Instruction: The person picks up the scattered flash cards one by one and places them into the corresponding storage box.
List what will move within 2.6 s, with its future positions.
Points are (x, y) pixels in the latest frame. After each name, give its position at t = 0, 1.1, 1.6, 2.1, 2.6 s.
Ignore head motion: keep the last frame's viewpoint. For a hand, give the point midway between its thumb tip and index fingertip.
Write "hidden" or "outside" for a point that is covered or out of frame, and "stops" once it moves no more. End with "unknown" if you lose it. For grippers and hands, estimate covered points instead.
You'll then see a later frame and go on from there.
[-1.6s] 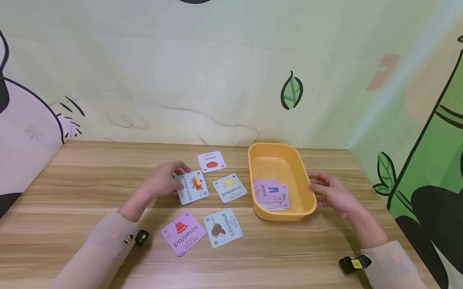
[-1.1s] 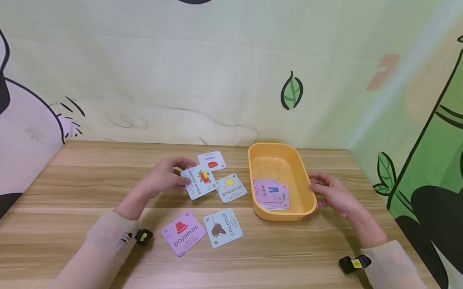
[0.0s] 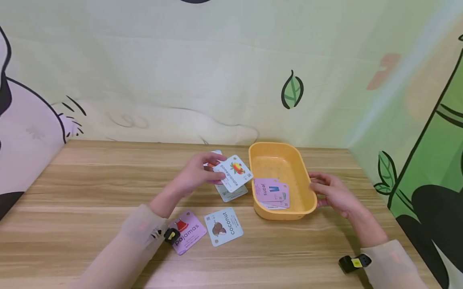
light blue pomegranate flash card: (233, 173) (255, 175) (260, 180) (272, 185) (272, 185)
left hand: (224, 167) (246, 167) (252, 170) (251, 167) (233, 165)

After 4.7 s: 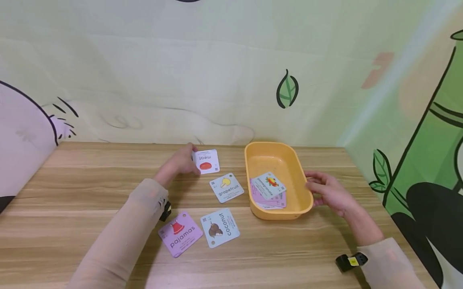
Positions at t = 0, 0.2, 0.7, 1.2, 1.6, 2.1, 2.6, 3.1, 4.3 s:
white meat flash card: (207, 161) (207, 162) (206, 161) (209, 158) (221, 157) (240, 165) (251, 170) (255, 177) (262, 183)
left hand: (199, 160) (199, 160) (199, 157) (202, 155) (211, 155) (228, 162) (241, 165) (248, 168) (238, 170)

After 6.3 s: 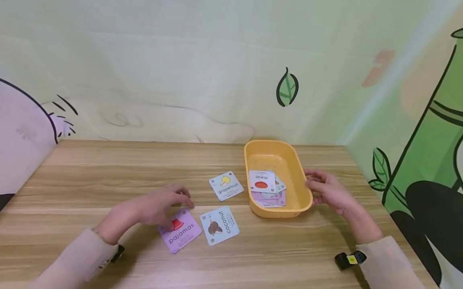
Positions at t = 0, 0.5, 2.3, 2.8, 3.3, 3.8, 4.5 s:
purple pajamas flash card: (180, 230) (180, 227) (197, 212) (217, 196) (234, 190) (250, 184) (255, 184)
left hand: (185, 213) (182, 212) (193, 195) (208, 184) (223, 180) (238, 174) (247, 172)

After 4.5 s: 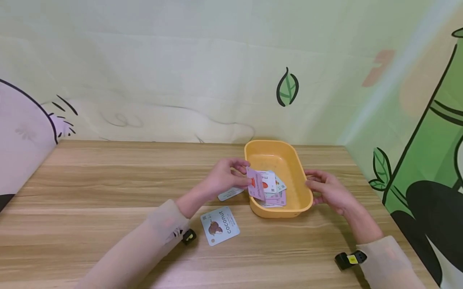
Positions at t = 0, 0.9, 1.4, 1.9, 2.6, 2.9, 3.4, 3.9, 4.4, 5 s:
purple pajamas flash card: (255, 184) (265, 195) stops
light blue coconut flash card: (220, 226) (220, 226) (220, 226) (220, 226) (221, 225) (221, 226) (219, 225) (212, 221) stops
left hand: (247, 172) (249, 175) (245, 176) (232, 190) (224, 212) (223, 214) (220, 216) (216, 214) (209, 217) (209, 210)

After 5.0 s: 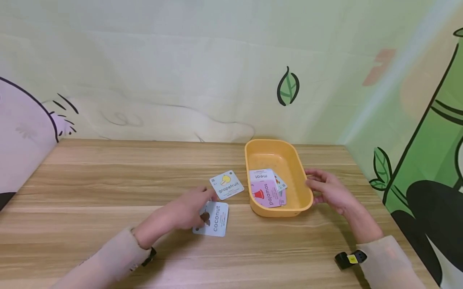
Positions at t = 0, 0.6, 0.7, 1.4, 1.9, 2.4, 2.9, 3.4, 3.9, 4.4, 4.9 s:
light blue coconut flash card: (211, 218) (213, 213) (213, 211) (230, 183) (246, 176) (255, 173) (258, 178) (268, 184) stops
left hand: (209, 209) (206, 197) (207, 196) (219, 175) (235, 168) (244, 165) (250, 167) (242, 164) (229, 169) (225, 177) (223, 181)

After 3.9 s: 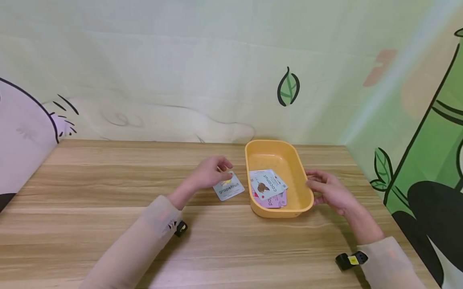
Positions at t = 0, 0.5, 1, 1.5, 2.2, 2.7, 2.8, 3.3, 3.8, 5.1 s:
light blue grapefruit flash card: (228, 186) (229, 185) (229, 186) (228, 186) (225, 183) (221, 175) (222, 172) (226, 165) (242, 172) hidden
left hand: (229, 170) (226, 177) (223, 182) (222, 181) (217, 172) (214, 167) (213, 164) (217, 160) (231, 166) unknown

